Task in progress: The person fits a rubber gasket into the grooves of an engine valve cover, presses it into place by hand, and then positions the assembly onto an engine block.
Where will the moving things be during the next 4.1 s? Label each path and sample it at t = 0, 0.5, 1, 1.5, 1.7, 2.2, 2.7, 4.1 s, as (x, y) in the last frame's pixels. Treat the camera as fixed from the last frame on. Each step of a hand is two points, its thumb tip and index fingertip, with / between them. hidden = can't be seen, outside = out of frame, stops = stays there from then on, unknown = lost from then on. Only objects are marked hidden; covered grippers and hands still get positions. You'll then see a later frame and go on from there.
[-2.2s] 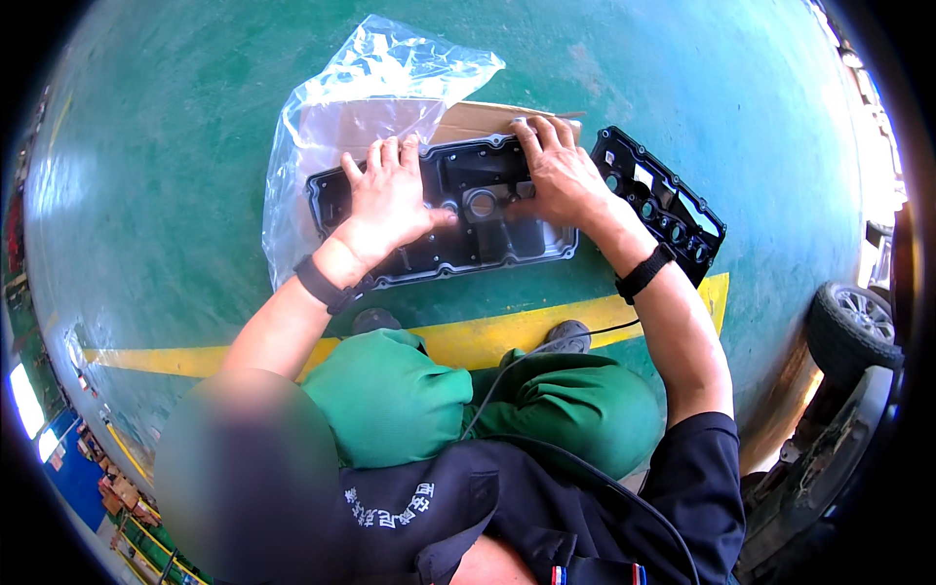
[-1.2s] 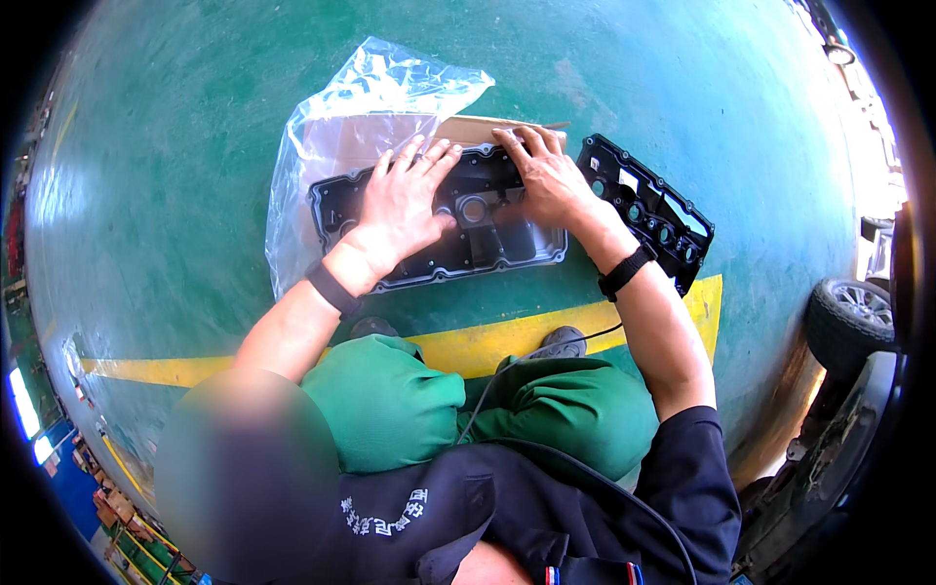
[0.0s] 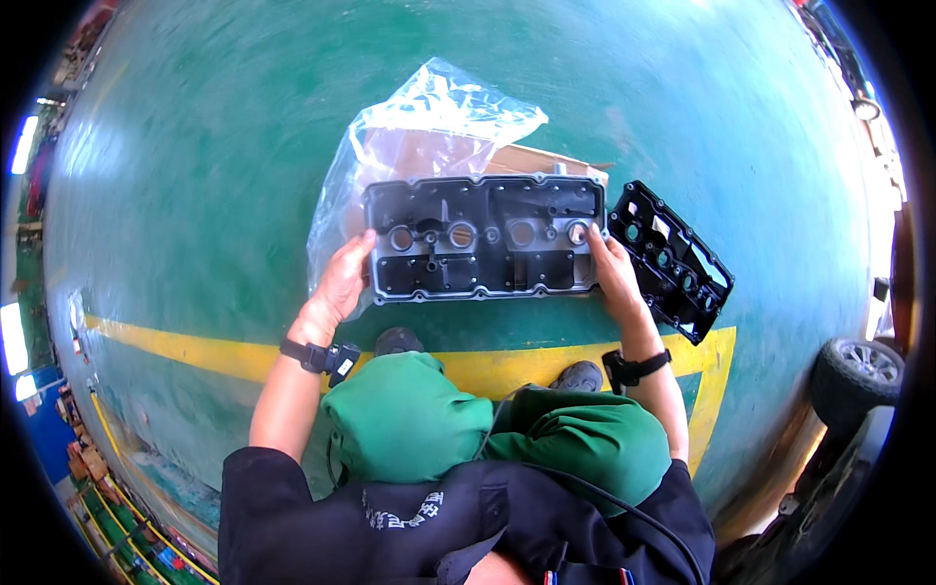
silver engine valve cover with gasket: (487, 237) (567, 83) (748, 553) hidden hidden hidden hidden hidden
left hand: (372, 231)/(390, 234) (300, 44)/(345, 48) unknown
right hand: (587, 228)/(576, 238) (743, 130)/(708, 130) (841, 452)/(805, 446) unknown

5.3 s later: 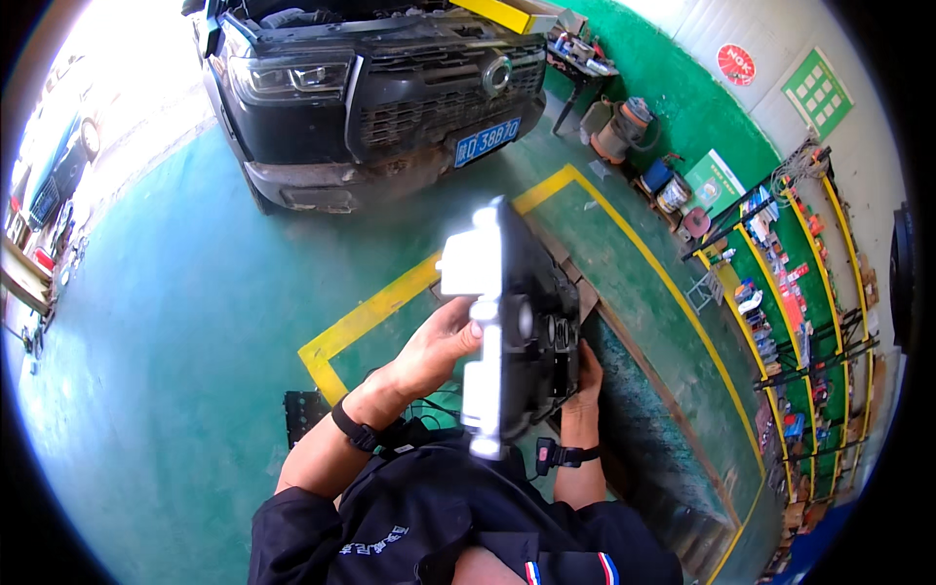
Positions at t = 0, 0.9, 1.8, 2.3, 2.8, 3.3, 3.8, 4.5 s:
silver engine valve cover with gasket: (519, 325) (487, 211) (473, 156) (485, 146) (569, 95) (569, 114) (650, 123) (609, 29)
left hand: (487, 326)/(498, 301) (444, 182)/(456, 191) (407, 146)/(422, 155) (420, 123)/(435, 129) (352, 96)/(389, 93) (248, 244)/(257, 238) (239, 175)/(247, 177) (350, 40)/(333, 38)
right hand: (585, 341)/(564, 328) (596, 204)/(566, 206) (522, 185)/(519, 135) (540, 176)/(522, 142) (577, 132)/(570, 119) (595, 145)/(576, 132) (657, 167)/(642, 138) (649, 65)/(639, 46)

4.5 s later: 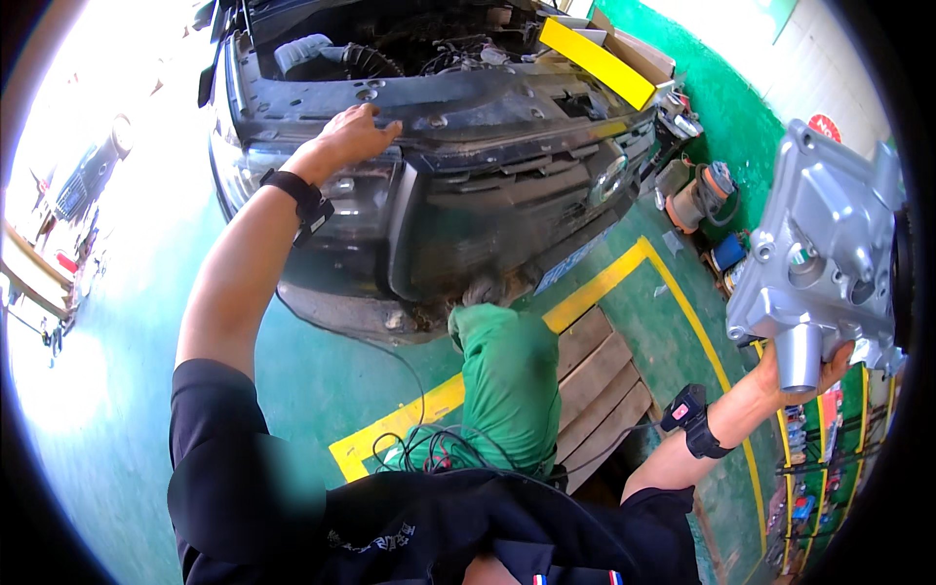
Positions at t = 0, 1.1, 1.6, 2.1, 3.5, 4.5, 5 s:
silver engine valve cover with gasket: (822, 249) (659, 47) (534, 40) (512, 63) (494, 63) (495, 66) (513, 72)
left hand: (399, 123)/(370, 109) (382, 87)/(354, 96) (371, 117)/(354, 118) (384, 128)/(363, 127) (418, 123)/(411, 139) (419, 131)/(408, 143) (431, 129)/(424, 137)
right hand: (843, 356)/(847, 312) (659, 77)/(657, 70) (574, 32)/(559, 35) (543, 61)/(525, 73) (519, 68)/(501, 75) (520, 68)/(500, 82) (532, 72)/(522, 87)

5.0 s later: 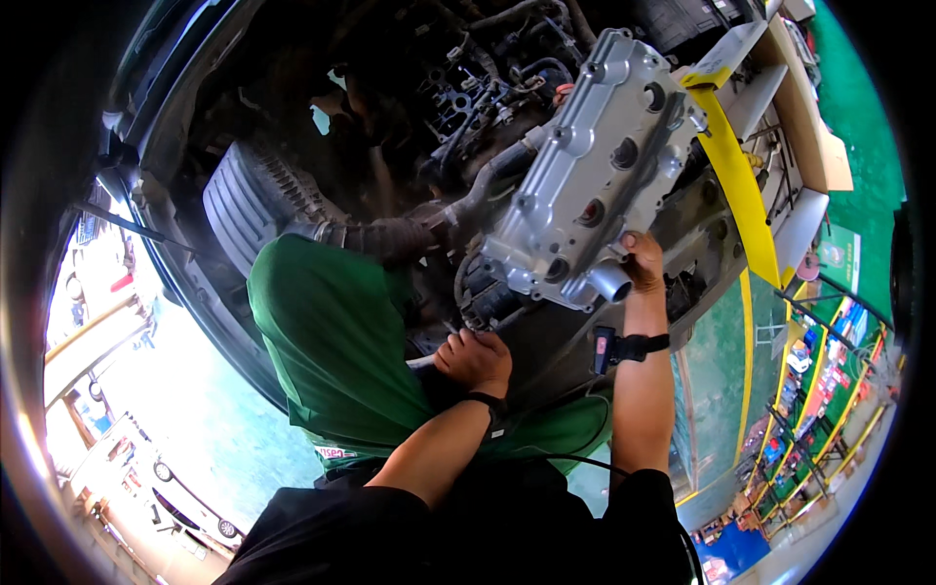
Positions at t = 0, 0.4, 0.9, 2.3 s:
silver engine valve cover with gasket: (603, 175) (667, 237) (723, 290) (457, 236)
left hand: (477, 331)/(471, 336) (490, 317)/(481, 322) (558, 192)/(592, 246) (312, 53)/(390, 28)
right hand: (628, 239)/(611, 201) (696, 318)/(676, 289) (731, 402)/(724, 374) (551, 83)/(572, 70)

